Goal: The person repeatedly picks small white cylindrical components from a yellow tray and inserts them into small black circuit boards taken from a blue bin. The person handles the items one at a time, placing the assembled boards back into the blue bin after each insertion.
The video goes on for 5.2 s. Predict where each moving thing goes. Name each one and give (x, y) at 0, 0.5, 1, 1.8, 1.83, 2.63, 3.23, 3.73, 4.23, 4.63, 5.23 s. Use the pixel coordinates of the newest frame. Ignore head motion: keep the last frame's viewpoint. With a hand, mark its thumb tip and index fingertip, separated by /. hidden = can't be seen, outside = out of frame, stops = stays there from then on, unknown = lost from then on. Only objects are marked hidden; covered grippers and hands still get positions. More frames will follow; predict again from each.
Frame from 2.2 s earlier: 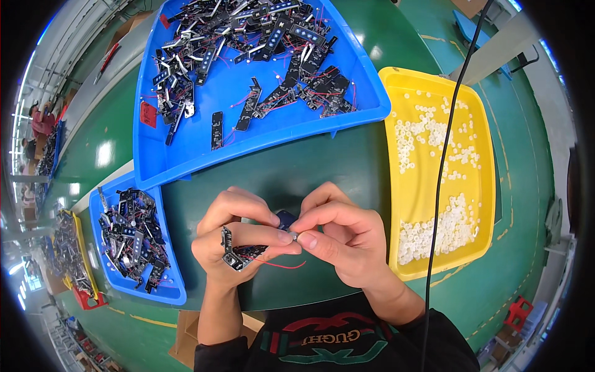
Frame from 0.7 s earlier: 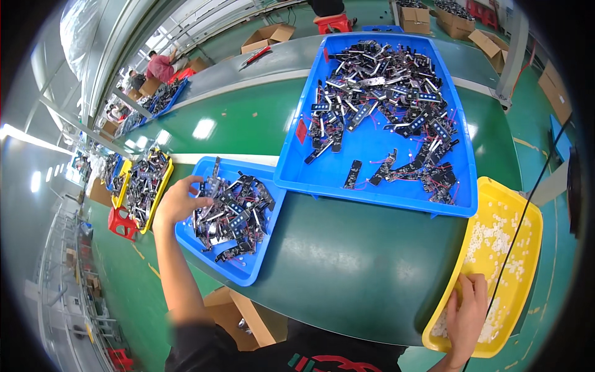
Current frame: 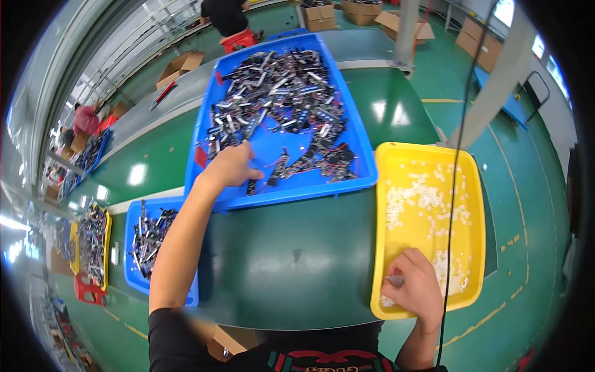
black circuit board with wires: (252, 182) (247, 203) (269, 228) (273, 247) (274, 248) (272, 252) (268, 245) hidden hidden hidden hidden
black circuit board with wires: (278, 168) (278, 168) (278, 168) (278, 168) (278, 168) (278, 168) (278, 168) (278, 168) (278, 168) (278, 168) (262, 151)
small white cylindrical cap: hidden (394, 270) (302, 238) (300, 237) (300, 237) (292, 252) (287, 245) hidden hidden hidden hidden
left hand: (257, 174)/(248, 158) (231, 183)/(234, 167) (240, 212)/(244, 222) (285, 248)/(274, 224) (287, 249)/(276, 226) (291, 260)/(277, 233) (286, 247)/(273, 227) (141, 230)/(136, 207) (165, 200)/(168, 195) (270, 160)/(263, 143) (251, 136)/(247, 137)
right hand: (392, 279)/(397, 274) (388, 271)/(399, 272) (300, 245)/(303, 232) (305, 245)/(304, 232) (305, 246)/(303, 233) (302, 262)/(300, 245) (297, 263)/(291, 241) (402, 260)/(402, 239) (394, 269)/(394, 253) (393, 264)/(397, 261) (398, 261)/(403, 255)

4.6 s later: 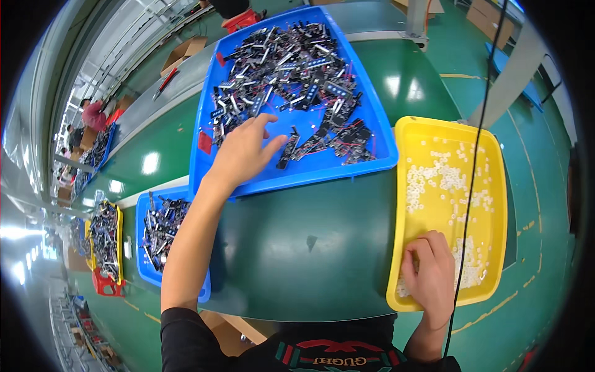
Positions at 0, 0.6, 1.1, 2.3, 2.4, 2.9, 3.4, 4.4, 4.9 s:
black circuit board with wires: (288, 150) (267, 131) (261, 210) (281, 242) (283, 241) (298, 225) (199, 219) hidden hidden
black circuit board with wires: hidden (309, 144) (309, 144) (309, 144) (309, 144) (309, 144) (309, 144) (309, 144) (260, 149)
small white cylindrical cap: hidden hidden (357, 243) (305, 249) (306, 249) (305, 249) hidden hidden hidden
left hand: (278, 140)/(270, 122) (255, 115)/(251, 117) (242, 201)/(263, 183) (264, 218)/(273, 216) (265, 217)/(274, 214) (274, 224)/(276, 216) (183, 229)/(179, 221) (273, 159)/(272, 141) (268, 153)/(263, 151)
right hand: (413, 253)/(417, 250) (418, 250)/(424, 245) (354, 252)/(355, 233) (309, 253)/(305, 241) (308, 253)/(306, 240) (306, 256)/(304, 242) (363, 284)/(360, 259) (411, 266)/(413, 255) (414, 263)/(417, 259)

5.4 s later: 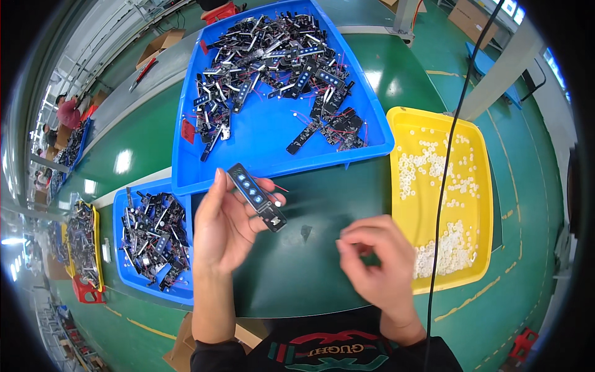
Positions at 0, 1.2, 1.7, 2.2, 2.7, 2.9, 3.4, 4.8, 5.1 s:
black circuit board with wires: (256, 196) (286, 235) (298, 246) (118, 262) hidden hidden hidden hidden hidden
black circuit board with wires: (303, 138) (303, 138) (303, 138) (303, 138) (303, 138) (303, 138) hidden (273, 236) (267, 234)
small white cylindrical cap: (339, 242) (321, 235) (328, 233) hidden hidden hidden hidden hidden hidden
small white cylindrical cap: hidden hidden hidden hidden hidden hidden hidden (325, 221) (310, 229)
left hand: (210, 173)/(247, 171) (304, 238)/(267, 213) (318, 247)/(281, 232) (121, 256)/(100, 250) (115, 259)/(114, 253) (180, 214)/(181, 208) (333, 140)/(323, 130) (242, 199)/(263, 191) (294, 239)/(285, 217)
right hand: (346, 243)/(351, 237) (318, 242)/(323, 224) (326, 237)/(329, 222) (411, 248)/(407, 237) (411, 252)/(410, 234) (407, 252)/(408, 239) (403, 250)/(406, 248) (327, 234)/(335, 221) (314, 240)/(325, 230)

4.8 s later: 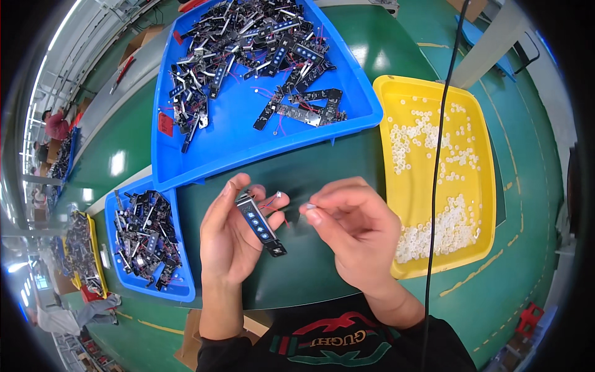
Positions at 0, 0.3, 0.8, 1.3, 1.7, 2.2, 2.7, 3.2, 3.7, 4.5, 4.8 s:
black circuit board with wires: (258, 224) (252, 224) (255, 231) (261, 233) (184, 255) hidden hidden hidden hidden hidden hidden
black circuit board with wires: (299, 114) (299, 114) (299, 114) (299, 114) (299, 114) (299, 114) (299, 114) (296, 117) (223, 157) (245, 224) (247, 222)
small white cylindrical cap: (310, 206) (295, 215) (294, 226) (296, 233) (208, 253) hidden hidden hidden hidden hidden hidden
small white cylindrical cap: hidden hidden hidden hidden hidden hidden hidden hidden hidden (306, 211) (297, 227)
left hand: (220, 189)/(242, 178) (278, 227)/(267, 204) (289, 232)/(273, 214) (294, 236)/(278, 216) (196, 243)/(179, 235) (114, 263)/(115, 260) (127, 228)/(122, 216) (269, 114)/(261, 101) (188, 146)/(195, 132) (239, 211)/(245, 190) (279, 219)/(257, 198)
right hand: (313, 219)/(320, 204) (300, 226)/(311, 215) (302, 236)/(316, 226) (302, 246)/(315, 241) (358, 258)/(361, 239) (408, 218)/(411, 200) (409, 227)/(412, 222) (406, 232)/(416, 230) (403, 231)/(411, 226) (306, 220)/(303, 201) (297, 231)/(296, 217)

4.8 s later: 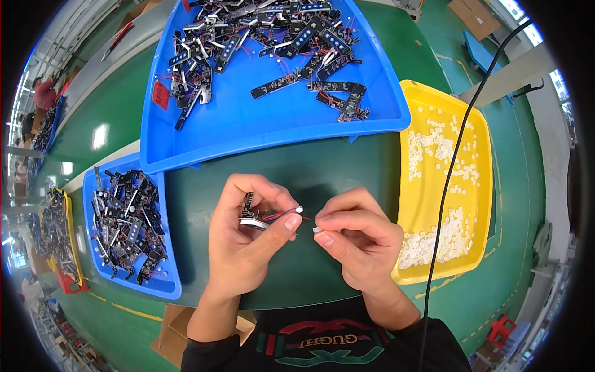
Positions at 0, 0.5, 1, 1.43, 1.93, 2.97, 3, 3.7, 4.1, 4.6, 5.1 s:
black circuit board with wires: (255, 219) (263, 229) (260, 230) (257, 239) hidden hidden hidden hidden hidden hidden hidden
black circuit board with wires: (275, 85) (275, 85) (275, 85) (275, 85) (275, 85) (269, 87) (265, 81) (276, 224) (273, 227) (275, 230) (277, 232)
small white cylindrical cap: hidden hidden hidden hidden hidden hidden hidden hidden (336, 216) (311, 225) (306, 241)
left hand: (297, 219)/(274, 192) (303, 226)/(287, 205) (305, 231)/(271, 210) (298, 240)/(270, 230) (83, 239)/(90, 223) (270, 97)/(267, 70) (268, 97)/(264, 70) (272, 200)/(281, 175) (300, 230)/(288, 206) (309, 253)/(290, 218) (307, 252)/(299, 221)
right hand: (314, 233)/(318, 219) (315, 232)/(319, 219) (313, 228)/(320, 220) (311, 234)/(322, 218) (421, 215)/(420, 197) (408, 247)/(414, 240) (410, 246)/(416, 240) (418, 218)/(425, 208) (336, 228)/(347, 212) (319, 231)/(333, 218) (316, 247)/(330, 239)

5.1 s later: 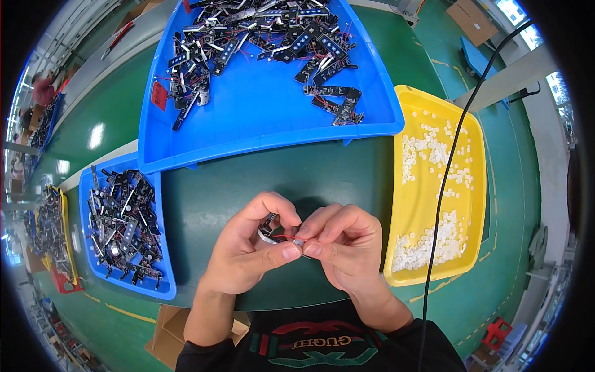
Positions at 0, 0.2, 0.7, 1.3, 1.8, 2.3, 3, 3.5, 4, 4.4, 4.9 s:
black circuit board with wires: (271, 232) (276, 237) (268, 232) (90, 237) hidden hidden hidden hidden hidden hidden hidden
black circuit board with wires: hidden hidden hidden hidden hidden hidden (242, 155) (269, 203) (265, 197) (265, 204) (270, 248)
small white cylindrical cap: hidden hidden hidden hidden hidden hidden hidden (325, 218) (317, 223) (316, 226) (325, 235)
left hand: (301, 253)/(293, 222) (300, 258)/(295, 220) (287, 248)/(271, 204) (96, 230)/(89, 225) (124, 177)/(124, 160) (263, 66)/(258, 47) (238, 187)/(236, 165) (278, 218)/(290, 171) (294, 213)/(290, 195) (302, 221)/(286, 207) (318, 240)/(295, 236)
right hand: (309, 248)/(323, 241) (308, 252)/(320, 244) (301, 262)/(301, 247) (441, 214)/(457, 193) (433, 213)/(440, 211) (434, 215)/(441, 215) (359, 244)/(369, 231) (328, 227)/(326, 205) (317, 231)/(322, 217) (314, 233)/(325, 223) (317, 239)/(332, 219)

